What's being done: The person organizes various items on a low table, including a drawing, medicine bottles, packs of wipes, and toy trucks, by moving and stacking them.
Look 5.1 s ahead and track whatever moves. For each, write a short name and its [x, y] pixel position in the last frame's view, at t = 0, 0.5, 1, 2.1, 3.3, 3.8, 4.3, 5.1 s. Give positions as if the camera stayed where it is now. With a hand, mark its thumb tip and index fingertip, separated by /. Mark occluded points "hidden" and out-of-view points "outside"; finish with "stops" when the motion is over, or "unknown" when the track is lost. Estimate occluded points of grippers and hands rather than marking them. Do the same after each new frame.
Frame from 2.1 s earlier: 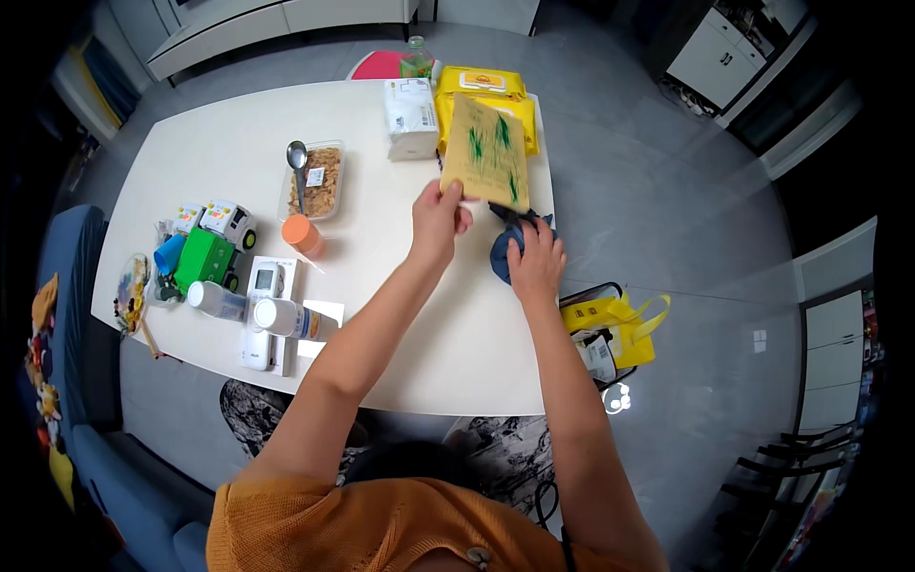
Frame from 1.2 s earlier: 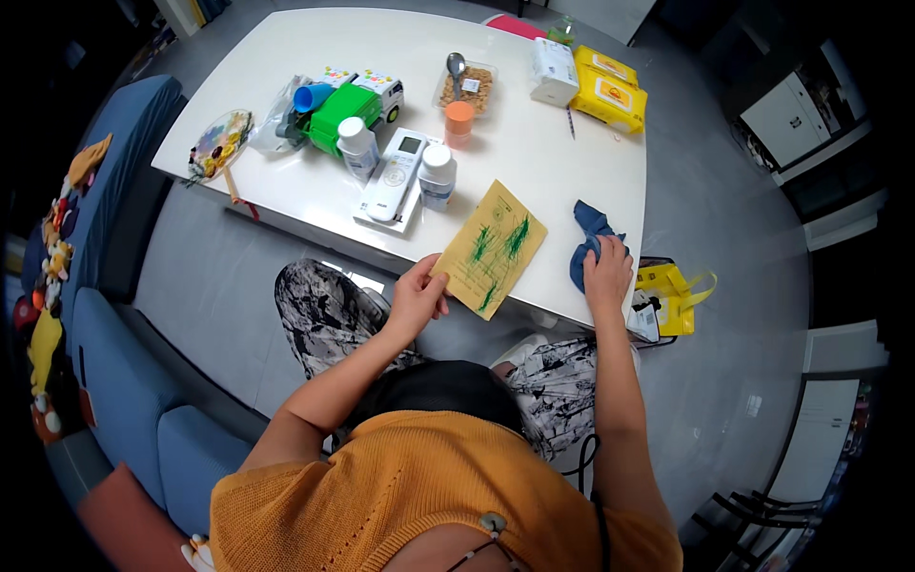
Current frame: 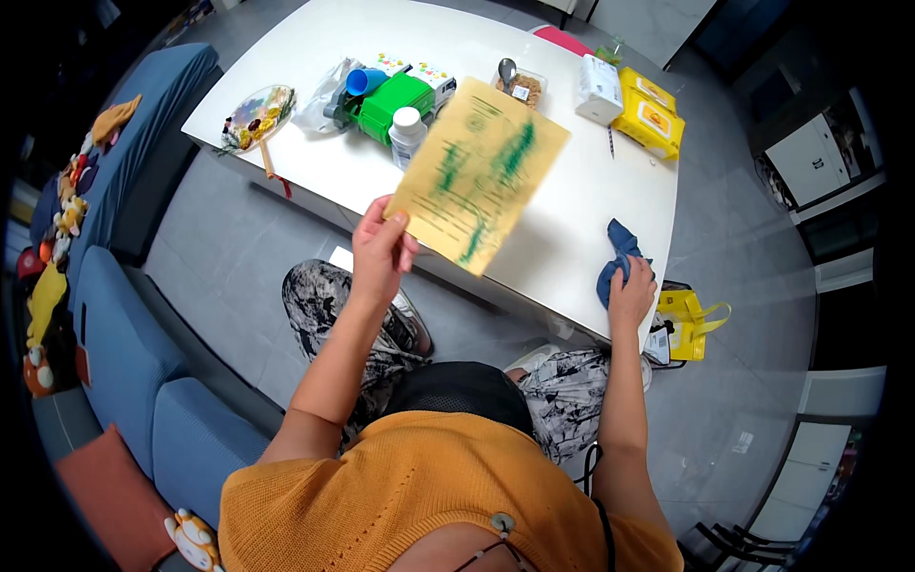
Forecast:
tan envelope with green scribbles: [478, 173] [399, 137] [375, 90] stops
blue cloth: [619, 259] [607, 265] [595, 271] [652, 240] [656, 220] [657, 219] [658, 215] [647, 256]
blue pencil: [610, 143] [610, 143] [610, 143] [610, 143] [607, 131] [588, 145] [568, 161] [548, 204]
left hand: [400, 210]/[408, 199] [345, 174]/[351, 165] [330, 114]/[335, 116] [565, 208]/[568, 203] [621, 151]/[620, 146] [600, 147]/[590, 141] [569, 183]/[563, 189] [549, 232]/[546, 220]

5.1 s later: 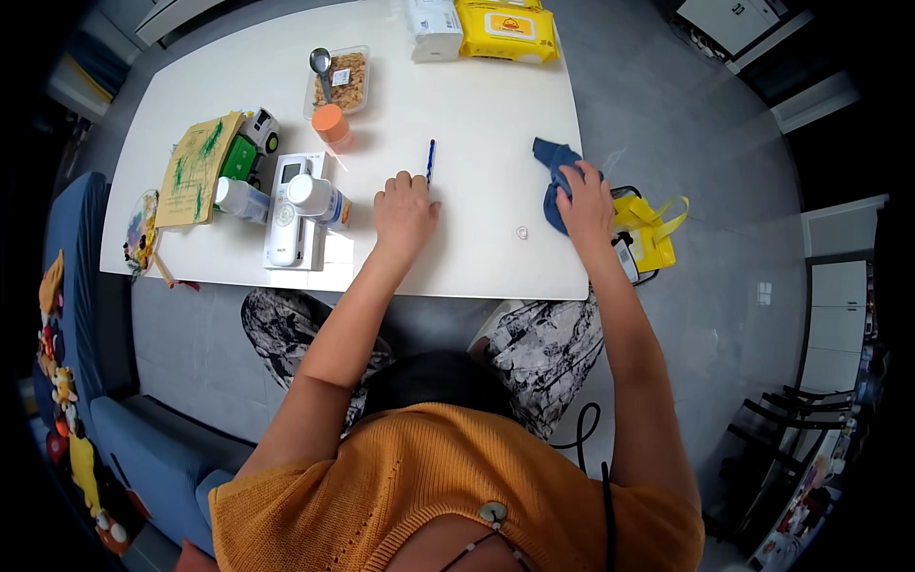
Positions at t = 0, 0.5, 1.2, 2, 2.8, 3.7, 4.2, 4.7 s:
blue cloth: [560, 180] [550, 198] [513, 194] [470, 180] [456, 181] [453, 185] [468, 188] [538, 209]
blue pencil: [430, 162] [430, 162] [454, 168] [282, 249] [211, 217] [195, 221] [195, 221] hidden
small pink trinket: [522, 232] [524, 226] [464, 249] stops
left hand: [432, 205]/[423, 194] [518, 236]/[516, 221] [433, 208]/[422, 200] [276, 306]/[266, 308] [213, 230]/[209, 235] [218, 228]/[211, 223] [419, 270]/[414, 254] [430, 252]/[427, 247]
right hand: [563, 191]/[565, 169] [553, 212]/[558, 191] [517, 209]/[519, 188] [476, 193]/[478, 170] [463, 194]/[464, 171] [459, 199]/[458, 175] [478, 201]/[478, 179] [540, 223]/[544, 202]

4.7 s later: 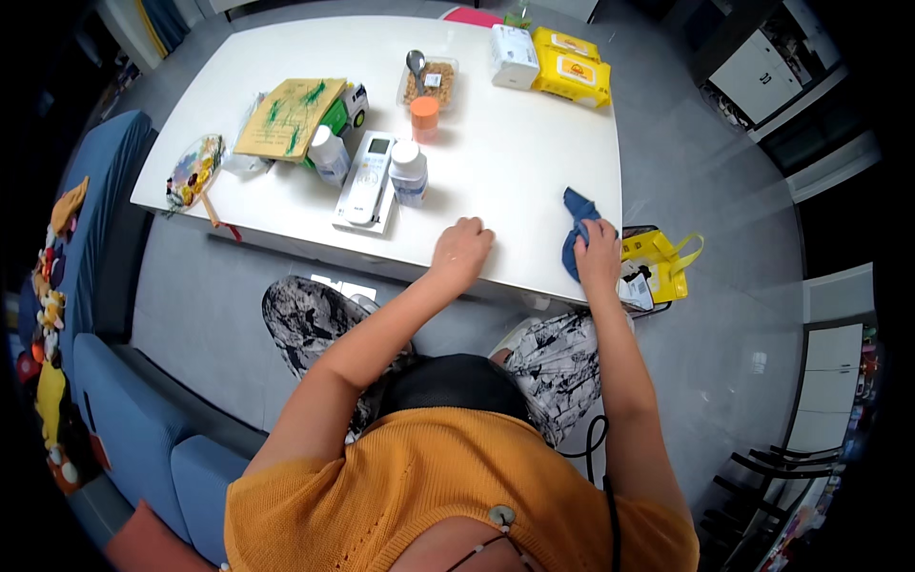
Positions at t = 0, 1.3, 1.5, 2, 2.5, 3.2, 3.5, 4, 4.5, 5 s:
blue cloth: [579, 227] [614, 148] [606, 160] [608, 182] [608, 181] [609, 174] [597, 173] [593, 147] stops
yellow duck wipes pack: [573, 76] [573, 76] [573, 76] [571, 78] [570, 86] [519, 220] [510, 216] [510, 208] stops
white tissue pack: [513, 56] [513, 56] [513, 56] [513, 56] [513, 56] [513, 56] [513, 56] [513, 56] [513, 46] [506, 104]
left hand: [484, 248]/[482, 242] [521, 129]/[523, 119] [550, 107]/[552, 93] [561, 98]/[567, 64] [560, 98]/[560, 76] [491, 240]/[507, 206] [482, 240]/[495, 201] [530, 164]/[516, 134] [525, 73]/[500, 51] [508, 146]/[489, 117]
right hand: [579, 240]/[584, 222] [615, 143]/[620, 147] [613, 154]/[617, 158] [612, 175]/[617, 175] [613, 173]/[618, 172] [606, 174]/[611, 162] [591, 189]/[590, 171] [585, 153]/[587, 140] stops

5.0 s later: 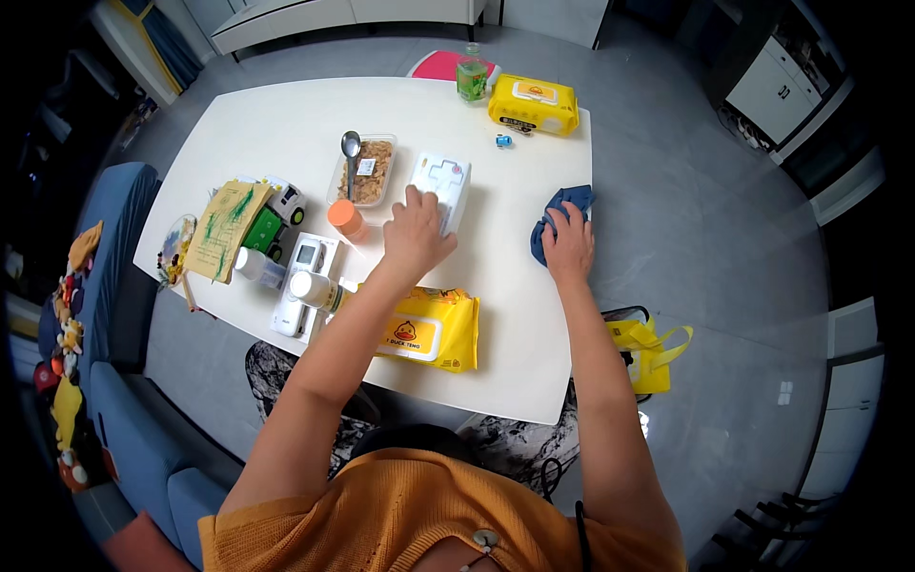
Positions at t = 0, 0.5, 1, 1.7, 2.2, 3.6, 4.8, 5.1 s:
blue cloth: [560, 220] [562, 221] [569, 203] [565, 215] [530, 320] [547, 237] [526, 236] [526, 236]
white tissue pack: [437, 193] [427, 223] stops
clear bottle with green label: [472, 76] [472, 76] [474, 75] [458, 113] [505, 278] hidden hidden hidden
small blue toy: [503, 142] [503, 142] [503, 142] [503, 142] [503, 142] [503, 142] [520, 141] [560, 137]
left hand: [448, 238]/[426, 206] [449, 152]/[430, 137] [482, 77]/[449, 56] [467, 125]/[446, 96] [508, 293]/[501, 230] [447, 216]/[449, 211] [431, 205]/[433, 201] [431, 205]/[433, 201]
right hand: [551, 228]/[555, 212] [552, 225]/[555, 211] [560, 201]/[564, 190] [551, 221]/[557, 209] [520, 341]/[520, 327] [546, 253]/[548, 230] [519, 145]/[520, 138] [561, 120]/[561, 126]

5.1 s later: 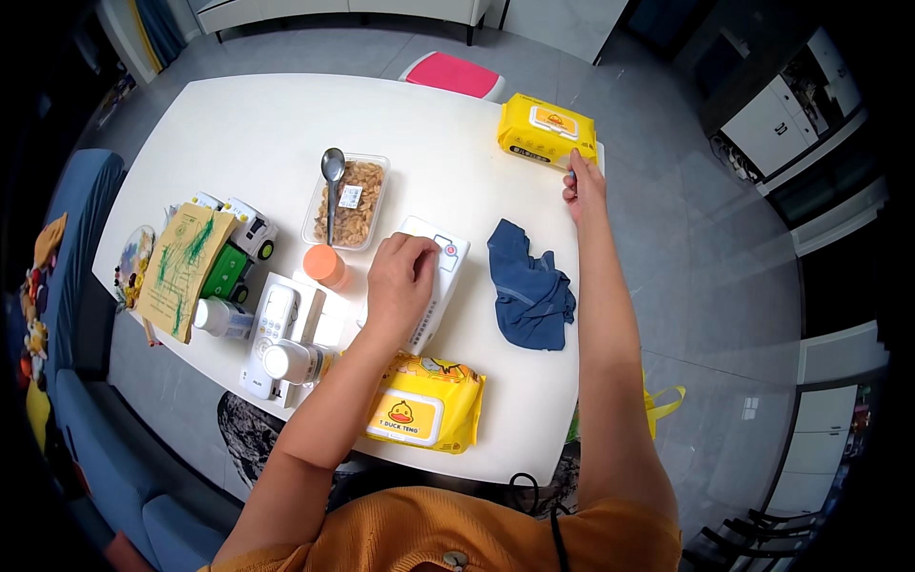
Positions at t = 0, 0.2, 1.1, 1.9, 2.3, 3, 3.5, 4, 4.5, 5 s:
blue cloth: [529, 290] [529, 290] [529, 290] [529, 290] [529, 290] [529, 290] [529, 290] [529, 290] [526, 285] [462, 181]
yellow duck wipes pack: [423, 403] [423, 403] [423, 403] [408, 383] [410, 379] [412, 395] stops
yellow duck wipes pack with black label: [548, 132] [548, 132] [565, 193] [516, 441] [507, 429] [503, 440] stops
small blue toy: [573, 174] hidden hidden [495, 496] [492, 470] [483, 412] [325, 316] stops
left hand: [428, 255]/[431, 250] [427, 255]/[430, 250] [438, 251]/[437, 242] [446, 419]/[465, 405] [445, 404]/[464, 391] [328, 410]/[332, 404] [270, 382]/[270, 374] [340, 403]/[344, 400] [432, 289]/[439, 265] [424, 275]/[432, 257]
right hand: [575, 154]/[572, 158] [594, 162]/[603, 162] [613, 204]/[612, 203] [493, 476]/[500, 473] [456, 459]/[465, 457] [469, 411]/[482, 372] [370, 330]/[370, 288] [541, 339]/[539, 318] [492, 297]/[488, 262] [440, 181]/[436, 167]

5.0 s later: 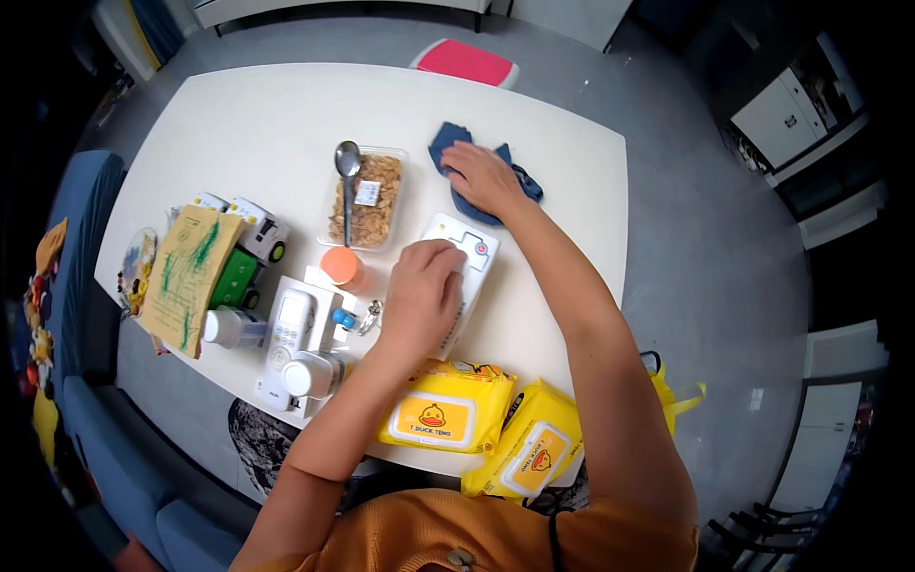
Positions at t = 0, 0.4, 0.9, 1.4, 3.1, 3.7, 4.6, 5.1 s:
blue cloth: [482, 173] [609, 213] [621, 320] [520, 227] [598, 304] [621, 383] [576, 355] [572, 436]
left hand: [451, 276]/[459, 257] [449, 277]/[457, 256] [450, 275]/[456, 256] [464, 227]/[473, 213] [452, 266]/[452, 240] [427, 378]/[436, 357] [487, 451]/[479, 440] [481, 450]/[475, 438]
right hand: [460, 174]/[454, 159] [594, 197]/[601, 182] [617, 288]/[624, 269] [518, 263]/[507, 230] [592, 343]/[607, 317] [639, 403]/[639, 380] [579, 366]/[592, 341] [566, 457]/[580, 435]

